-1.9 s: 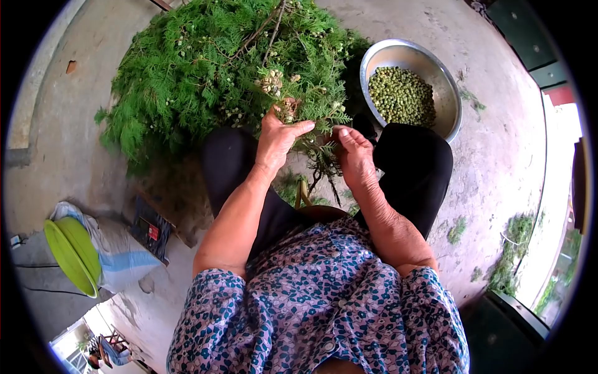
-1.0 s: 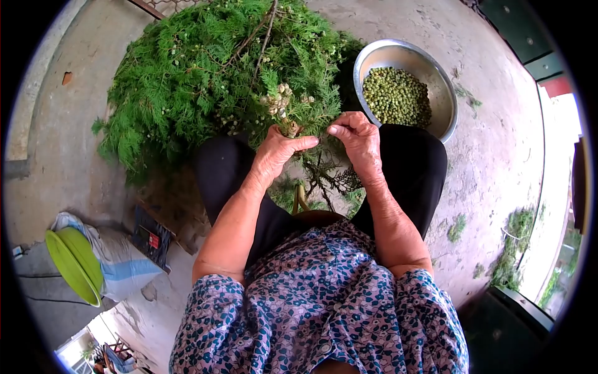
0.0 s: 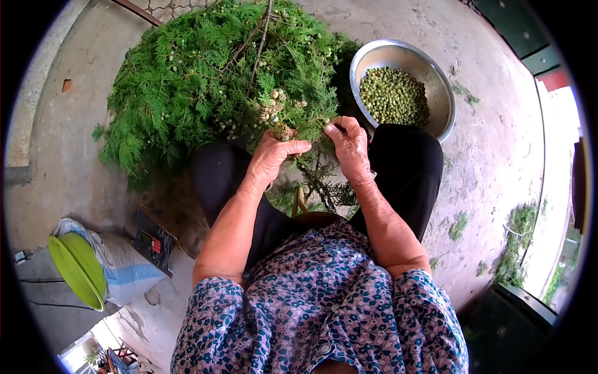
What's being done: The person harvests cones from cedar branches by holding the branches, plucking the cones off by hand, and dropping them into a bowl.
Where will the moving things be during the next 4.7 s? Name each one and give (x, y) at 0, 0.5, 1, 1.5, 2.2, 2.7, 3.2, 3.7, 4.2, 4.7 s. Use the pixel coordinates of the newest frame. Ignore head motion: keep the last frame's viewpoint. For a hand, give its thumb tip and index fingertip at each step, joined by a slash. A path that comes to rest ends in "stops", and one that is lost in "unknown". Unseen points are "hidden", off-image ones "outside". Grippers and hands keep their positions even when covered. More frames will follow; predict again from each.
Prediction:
left hand: (308, 146)/(305, 135) (303, 143)/(301, 132) (307, 150)/(305, 136) (299, 139)/(296, 127) (309, 150)/(303, 136) (302, 136)/(301, 138) (293, 129)/(292, 132) (308, 135)/(299, 129) (297, 132)/(289, 130) (304, 139)/(297, 132)
right hand: (328, 126)/(331, 125) (333, 120)/(326, 126) (338, 121)/(336, 123) (330, 124)/(325, 133) (340, 116)/(334, 118) (327, 126)/(323, 126) (344, 114)/(341, 116) (311, 139)/(314, 140) (314, 138)/(315, 137) (309, 142)/(312, 138)

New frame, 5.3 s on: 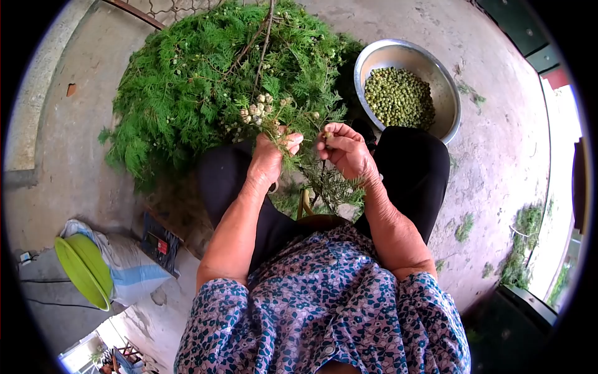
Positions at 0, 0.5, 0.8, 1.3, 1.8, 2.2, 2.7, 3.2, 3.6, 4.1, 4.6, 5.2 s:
left hand: (300, 134)/(294, 133) (296, 126)/(293, 133) (300, 134)/(297, 139) (297, 132)/(292, 125) (287, 131)/(284, 123) (295, 133)/(292, 117) (292, 127)/(286, 117) (299, 131)/(290, 126) (296, 136)/(290, 126) (289, 145)/(299, 121) (297, 140)/(299, 125) (308, 142)/(308, 126)
right hand: (330, 135)/(328, 130) (326, 128)/(323, 130) (352, 117)/(348, 116) (374, 108)/(366, 104) (456, 81)/(442, 74) (334, 105)/(329, 93) (305, 135)/(301, 117) (321, 115)/(320, 108) (348, 97)/(343, 92) (321, 131)/(318, 123) (307, 139)/(306, 124) (308, 135)/(311, 125)

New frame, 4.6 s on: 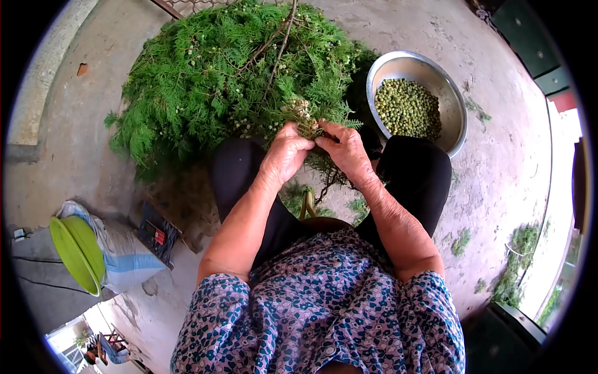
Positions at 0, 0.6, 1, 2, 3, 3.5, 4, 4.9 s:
left hand: (311, 141)/(314, 127) (321, 144)/(321, 129) (327, 142)/(317, 121) (317, 129)/(320, 137) (315, 135)/(317, 144) (312, 132)/(314, 141) (316, 129)/(316, 131) (313, 127)/(311, 130)
right hand: (320, 140)/(320, 126) (321, 137)/(325, 128) (333, 123)/(336, 129) (325, 128)/(324, 129) (325, 130)/(323, 132) (333, 127)/(330, 125) (325, 132)/(328, 128) (318, 134)/(322, 126)

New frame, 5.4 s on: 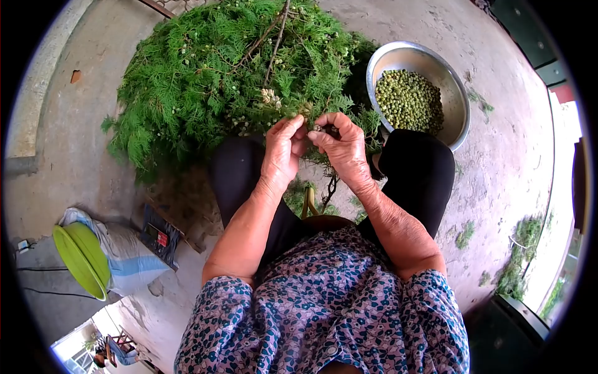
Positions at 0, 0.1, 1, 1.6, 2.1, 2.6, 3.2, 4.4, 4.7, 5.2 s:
left hand: (299, 118)/(300, 123) (302, 119)/(302, 124) (306, 124)/(307, 125) (309, 128)/(312, 130) (308, 129)/(310, 131) (308, 130)/(311, 134) (308, 126)/(311, 133) (316, 129)/(317, 125) (312, 124)/(314, 130) (315, 134)/(315, 130)
right hand: (312, 136)/(319, 127) (315, 132)/(320, 124) (316, 130)/(314, 122) (318, 129)/(317, 125) (319, 127)/(315, 125) (321, 124)/(315, 126) (318, 128)/(314, 125) (409, 88)/(404, 87) (467, 88)/(455, 83) (331, 116)/(327, 106)

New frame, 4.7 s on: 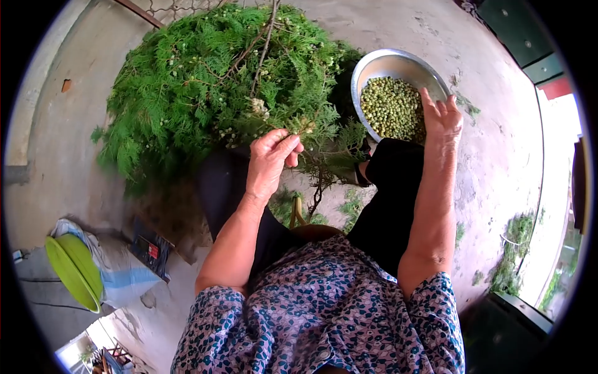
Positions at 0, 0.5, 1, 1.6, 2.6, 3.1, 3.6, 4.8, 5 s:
cedar branch with pale cone clusters: (306, 136) (297, 142) (297, 145) (299, 145) (301, 148) (302, 146) (300, 144) (312, 149) (316, 144)
left hand: (296, 137)/(298, 143) (300, 147)/(300, 142) (302, 153)/(302, 153) (302, 150)/(301, 150) (302, 157)/(303, 155) (304, 155)/(304, 155) (298, 143)/(298, 145) (313, 153)/(311, 154) (317, 151)/(316, 152)
right hand: (451, 94)/(439, 89) (315, 129)/(310, 118) (306, 145)/(306, 143) (315, 133)/(309, 138) (313, 139)/(306, 144) (310, 140)/(307, 148) (319, 128)/(313, 134) (397, 101)/(390, 96) (438, 101)/(424, 96)

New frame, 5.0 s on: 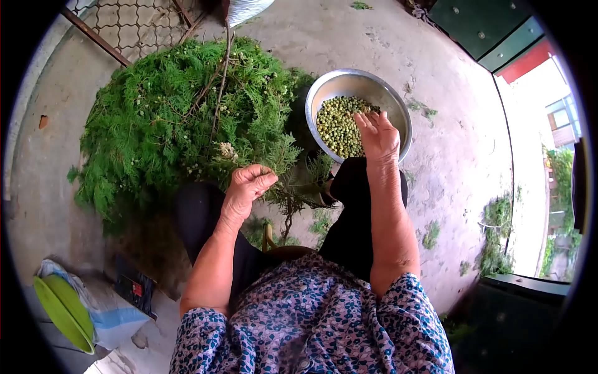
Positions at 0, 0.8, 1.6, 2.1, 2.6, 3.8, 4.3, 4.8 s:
cedar branch with pale cone clusters: (272, 171) (267, 170) (257, 171) (273, 164) (273, 164) (261, 170) stops
left hand: (274, 176)/(273, 178) (281, 183)/(278, 188) (234, 156)/(235, 156) (247, 157)/(250, 153) (259, 163)/(260, 156) (260, 165)/(262, 162) (259, 167)/(260, 167) (258, 167)/(259, 168)
right hand: (384, 112)/(371, 110) (277, 181)/(281, 181) (270, 198)/(275, 196) (271, 170)/(270, 160) (273, 171)/(275, 178) (275, 161)/(277, 152) (270, 164)/(274, 152) (270, 161)/(274, 154)

